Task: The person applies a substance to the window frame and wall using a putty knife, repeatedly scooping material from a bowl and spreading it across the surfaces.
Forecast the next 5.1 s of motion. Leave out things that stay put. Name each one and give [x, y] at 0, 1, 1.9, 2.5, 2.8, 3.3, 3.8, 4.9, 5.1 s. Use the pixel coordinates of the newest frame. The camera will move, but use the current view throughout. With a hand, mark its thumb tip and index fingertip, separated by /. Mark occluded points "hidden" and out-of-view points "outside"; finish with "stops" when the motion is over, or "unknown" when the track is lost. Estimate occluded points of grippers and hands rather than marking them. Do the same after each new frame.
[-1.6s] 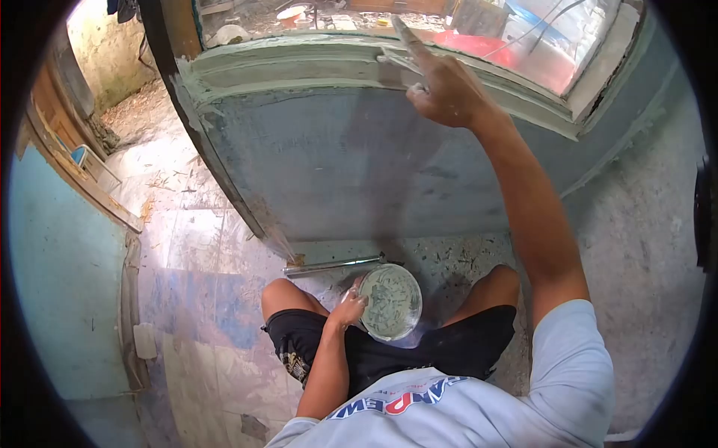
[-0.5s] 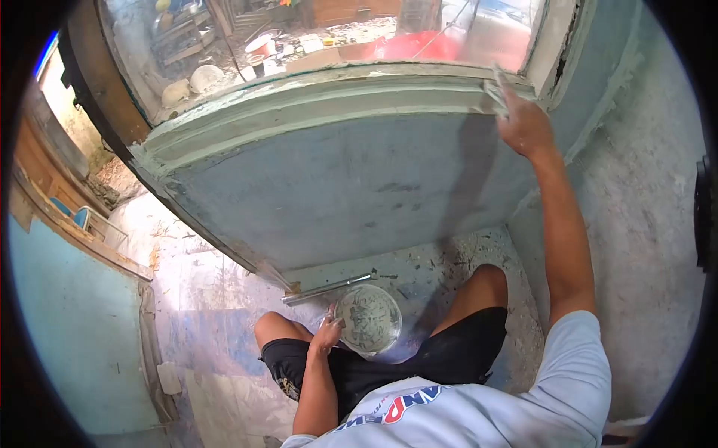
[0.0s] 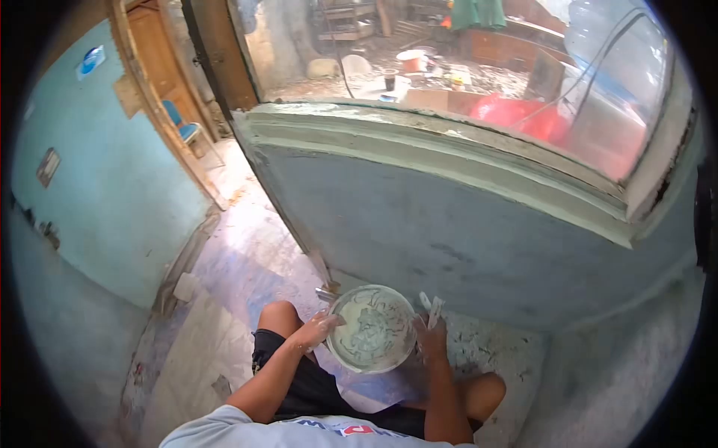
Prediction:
round bowl of putty: [372, 328] [372, 318] [354, 304] [347, 296] [334, 289] [339, 291] stops
narrow putty knife: [429, 314] [392, 176] [341, 133] [338, 135] [342, 136] [335, 135] [334, 134] [339, 134] [340, 134]
left hand: [338, 323]/[344, 320] [374, 289]/[392, 292] [343, 277]/[372, 277] [347, 269]/[364, 272] [337, 267]/[370, 261] [342, 265]/[372, 258] stops
right hand: [419, 312]/[424, 306] [392, 186]/[394, 165] [342, 148]/[344, 132] [338, 147]/[342, 133] [341, 148]/[346, 134] [337, 148]/[340, 135] [338, 149]/[341, 135] [344, 152]/[348, 138] [346, 154]/[350, 140]

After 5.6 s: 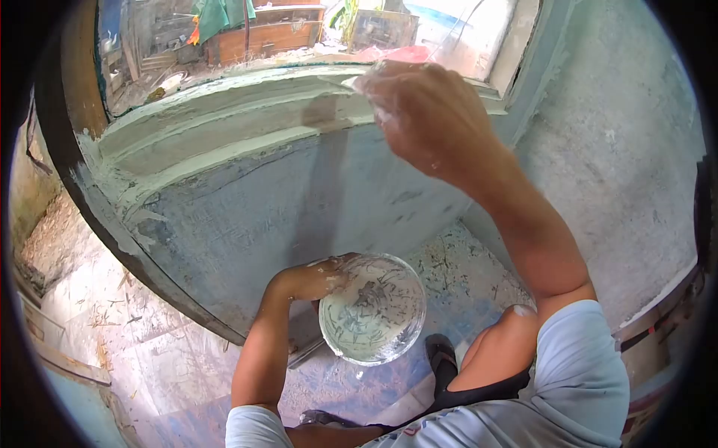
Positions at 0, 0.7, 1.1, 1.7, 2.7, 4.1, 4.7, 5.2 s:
round bowl of putty: [372, 309] [372, 310] [371, 309] [370, 309] [364, 305] [357, 296] [352, 296] [350, 296]
narrow putty knife: [353, 86] [355, 89] [360, 94] [353, 95] [405, 79] [376, 88] [374, 92] [433, 71]
left hand: [351, 282]/[356, 254] [352, 281]/[356, 258] [345, 288]/[360, 267] [348, 279]/[355, 256] [336, 282]/[343, 279] [325, 273]/[331, 268] [315, 277]/[321, 278] [310, 277]/[316, 279]
right hand: [393, 107]/[373, 93] [390, 103]/[373, 96] [398, 106]/[375, 91] [394, 104]/[384, 103] [433, 88]/[415, 80] [400, 101]/[378, 86] [393, 103]/[374, 89] [415, 89]/[414, 64]

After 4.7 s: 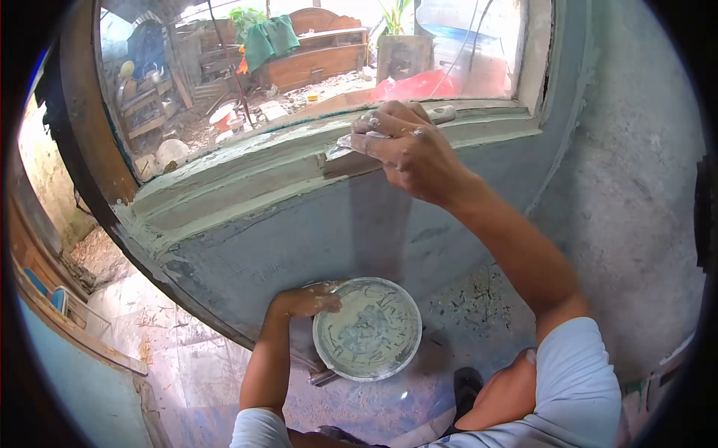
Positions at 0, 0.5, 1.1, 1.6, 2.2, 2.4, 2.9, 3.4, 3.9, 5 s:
round bowl of putty: [367, 329] [366, 329] [335, 346] [341, 345] [347, 342] [345, 342] [346, 342] [350, 340] stops
narrow putty knife: [357, 143] [399, 118] [479, 135] [359, 188] [317, 107] [354, 104] [470, 102] [364, 187] [393, 185] [433, 106]
left hand: [332, 309]/[339, 310] [329, 308]/[336, 310] [312, 326]/[322, 307] [308, 327]/[318, 322] [319, 322]/[327, 315] [317, 323]/[326, 319] [314, 322]/[326, 300] [324, 321]/[333, 304] [322, 320]/[327, 317] [328, 320]/[336, 314]
right hand: [381, 151]/[355, 142] [382, 141]/[375, 115] [459, 140]/[442, 114] [370, 169]/[347, 147] [304, 165]/[326, 99] [340, 156]/[358, 93] [443, 134]/[454, 99] [348, 197]/[347, 136] [383, 192]/[388, 126] [412, 144]/[433, 100]

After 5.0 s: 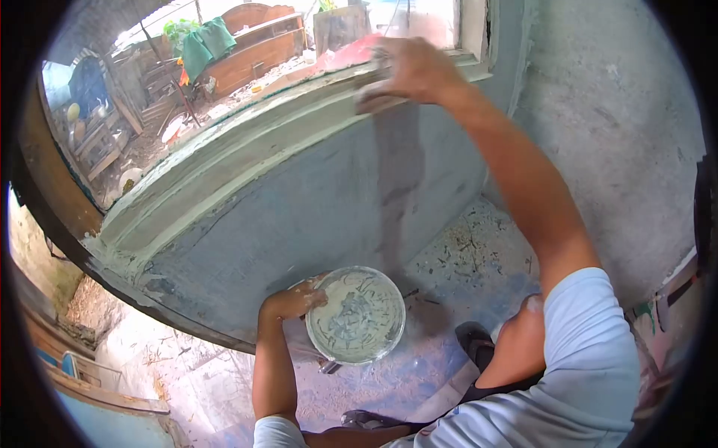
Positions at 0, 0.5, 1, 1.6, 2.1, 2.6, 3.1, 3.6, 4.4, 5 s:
round bowl of putty: [356, 316] [396, 309] [404, 303] [432, 321] [432, 334] [419, 314] [422, 315] [401, 305] [403, 291] [397, 294]
narrow putty knife: [381, 62] [432, 249] [375, 255] [377, 283] [380, 292] [365, 280] [369, 278] [342, 285] stops
left hand: [323, 303]/[330, 295] [355, 303]/[365, 296] [372, 294]/[376, 296] [386, 327]/[391, 326] [380, 338]/[388, 333] [381, 313]/[382, 314] [384, 313]/[386, 308] [369, 321]/[365, 315] [366, 316]/[368, 314] [363, 314]/[354, 303]
right hand: [367, 102]/[380, 56] [432, 258]/[429, 262] [400, 260]/[395, 264] [388, 74]/[385, 63] [367, 78]/[368, 71] [343, 96]/[316, 77] [364, 88]/[359, 84] [429, 291]/[405, 284] [412, 295]/[383, 282] [415, 307]/[393, 309]

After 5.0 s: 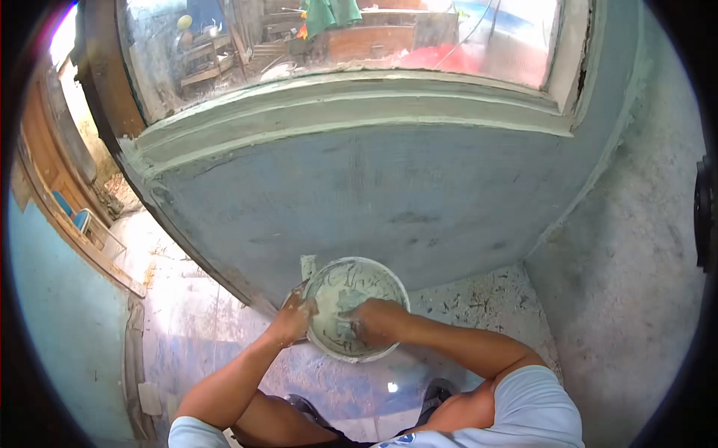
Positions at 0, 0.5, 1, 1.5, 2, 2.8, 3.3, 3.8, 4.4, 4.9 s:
round bowl of putty: [356, 309] [357, 313] [365, 317] [368, 316] [370, 316] [365, 318] [367, 316] [353, 321] [359, 319] [365, 317]
narrow putty knife: [309, 270] [314, 272] [324, 269] [328, 267] [331, 265] [324, 265] [326, 262] [310, 267] [318, 266] [327, 264]
left hand: [312, 306]/[315, 293] [314, 304]/[314, 290] [323, 305]/[327, 292] [325, 301]/[333, 285] [328, 303]/[336, 289] [320, 303]/[328, 289] [321, 299]/[331, 284] [307, 307]/[321, 287] [317, 304]/[326, 291] [317, 304]/[323, 299]
right hand: [362, 330]/[344, 320] [433, 94]/[389, 81] [408, 79]/[371, 86] [387, 88]/[394, 74] [348, 84]/[364, 72] [397, 83]/[401, 76] [283, 99]/[304, 80] [404, 86]/[417, 74] [427, 85]/[437, 52] [243, 164]/[239, 110]

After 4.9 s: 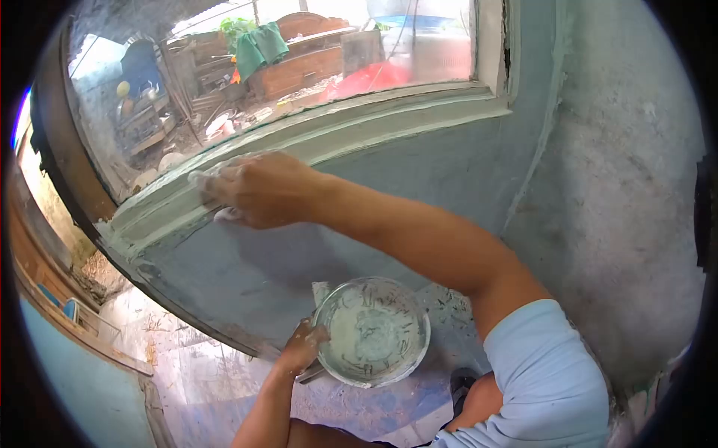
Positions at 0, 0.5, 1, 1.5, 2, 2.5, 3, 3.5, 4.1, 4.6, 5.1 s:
round bowl of putty: [371, 332] [362, 336] [369, 341] [367, 340] [386, 349] [384, 347] [342, 342] [348, 337] [347, 337] [341, 338] [348, 340]
narrow putty knife: [321, 295] [310, 304] [322, 305] [316, 303] [340, 304] [333, 305] [377, 281] [339, 329] [353, 323] [371, 323] [419, 205]
left hand: [324, 333]/[328, 327] [315, 339]/[316, 336] [325, 347]/[329, 341] [324, 342]/[323, 321] [339, 349]/[340, 322] [338, 347]/[344, 344] [297, 353]/[304, 349] [312, 342]/[304, 320] [312, 346]/[305, 326] [304, 346]/[299, 324] [316, 341]/[314, 316]
right hand: [224, 223]/[207, 173] [421, 128]/[421, 93] [360, 169]/[366, 140] [389, 125]/[415, 82] [364, 293]/[355, 301] [350, 293]/[340, 302] [386, 285]/[379, 288] [369, 335]/[350, 333] [366, 334]/[356, 329] [403, 321]/[382, 322] [428, 225]/[425, 200]

